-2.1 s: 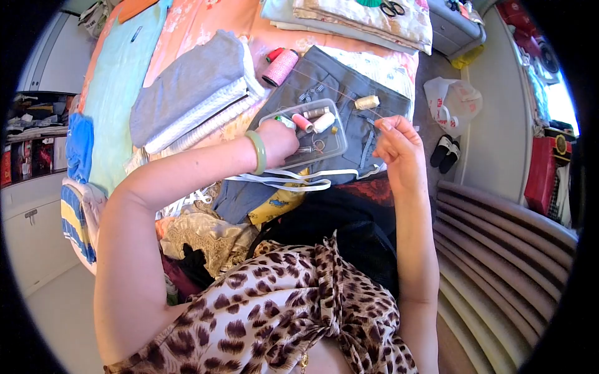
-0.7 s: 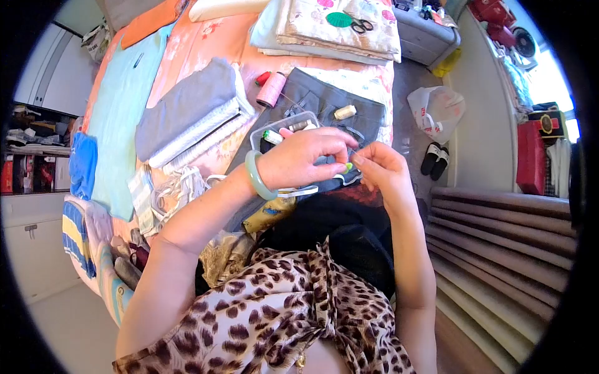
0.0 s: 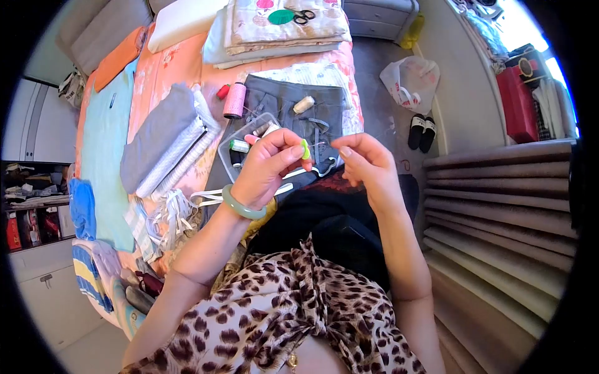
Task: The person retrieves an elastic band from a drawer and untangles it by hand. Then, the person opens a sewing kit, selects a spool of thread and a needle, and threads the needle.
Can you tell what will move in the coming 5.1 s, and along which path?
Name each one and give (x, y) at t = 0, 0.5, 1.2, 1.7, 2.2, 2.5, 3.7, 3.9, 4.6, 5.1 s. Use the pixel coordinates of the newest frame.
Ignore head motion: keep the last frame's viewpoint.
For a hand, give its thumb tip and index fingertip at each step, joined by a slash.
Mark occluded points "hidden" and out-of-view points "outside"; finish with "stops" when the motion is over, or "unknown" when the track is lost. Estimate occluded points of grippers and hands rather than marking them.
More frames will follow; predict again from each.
green needle threader: (305, 150) (293, 139) (277, 137) (280, 143) hidden hidden hidden (311, 145) hidden hidden
sewing needle: (327, 143) (303, 134) (290, 124) hidden hidden hidden hidden hidden hidden (289, 148)
pink thread strand: (256, 116) (248, 113) (230, 115) (229, 116) (230, 117) hidden hidden hidden hidden hidden
left hand: (300, 147)/(301, 152) (288, 139)/(290, 142) (274, 140)/(272, 141) (277, 147)/(274, 149) (281, 146)/(279, 149) (283, 151)/(280, 151) (280, 148)/(279, 147) (290, 160)/(289, 159) (287, 152)/(288, 143) (290, 156)/(292, 144)
right hand: (344, 151)/(338, 147) (324, 140)/(310, 136) (302, 120)/(297, 119) (292, 129)/(288, 129) (281, 142)/(282, 140) (287, 144)/(287, 142) (301, 145)/(304, 144) (298, 146)/(302, 144) (298, 146)/(296, 142) (297, 144)/(300, 149)

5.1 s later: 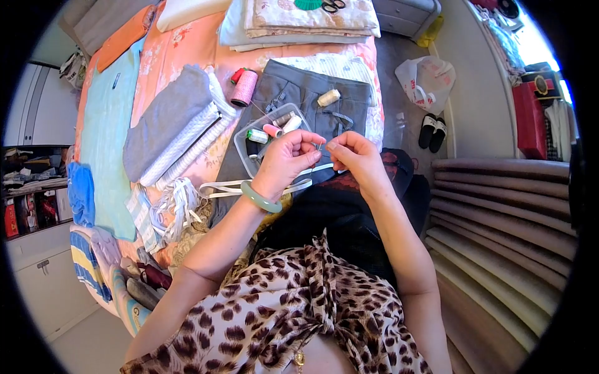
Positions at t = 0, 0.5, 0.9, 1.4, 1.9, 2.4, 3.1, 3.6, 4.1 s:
sewing needle: (319, 147) (320, 148) (319, 148) (319, 148) (319, 149) (319, 149) (318, 149) (318, 148) (334, 122)
left hand: (320, 155)/(323, 142) (321, 157)/(323, 144) (321, 156)/(322, 143) (320, 157)/(323, 144) (321, 157)/(323, 144) (321, 157)/(323, 144) (320, 158)/(323, 144) (319, 156)/(321, 145) (332, 133)/(331, 126)

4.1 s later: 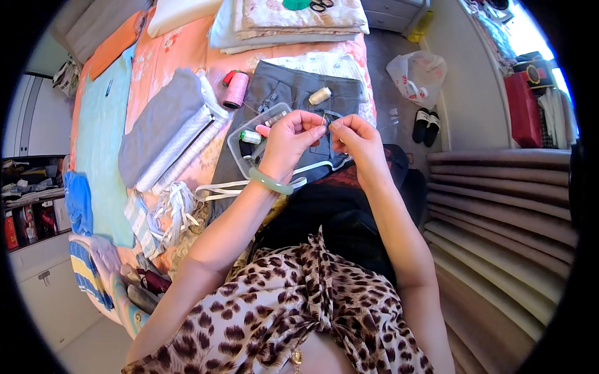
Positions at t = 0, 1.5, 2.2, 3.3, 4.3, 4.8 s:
sewing needle: (325, 119) hidden hidden (300, 88) hidden hidden
pink thread strand: hidden hidden hidden (305, 113) (271, 109) (267, 108)
left hand: (323, 130)/(322, 123) (323, 110)/(323, 102) (322, 113)/(321, 101) (301, 95)/(298, 94) (320, 145)/(322, 135) (314, 135)/(316, 135)
right hand: (335, 124)/(334, 129) (331, 101)/(329, 106) (329, 103)/(325, 106) (323, 115)/(320, 119) (333, 121)/(333, 124) (329, 124)/(328, 128)

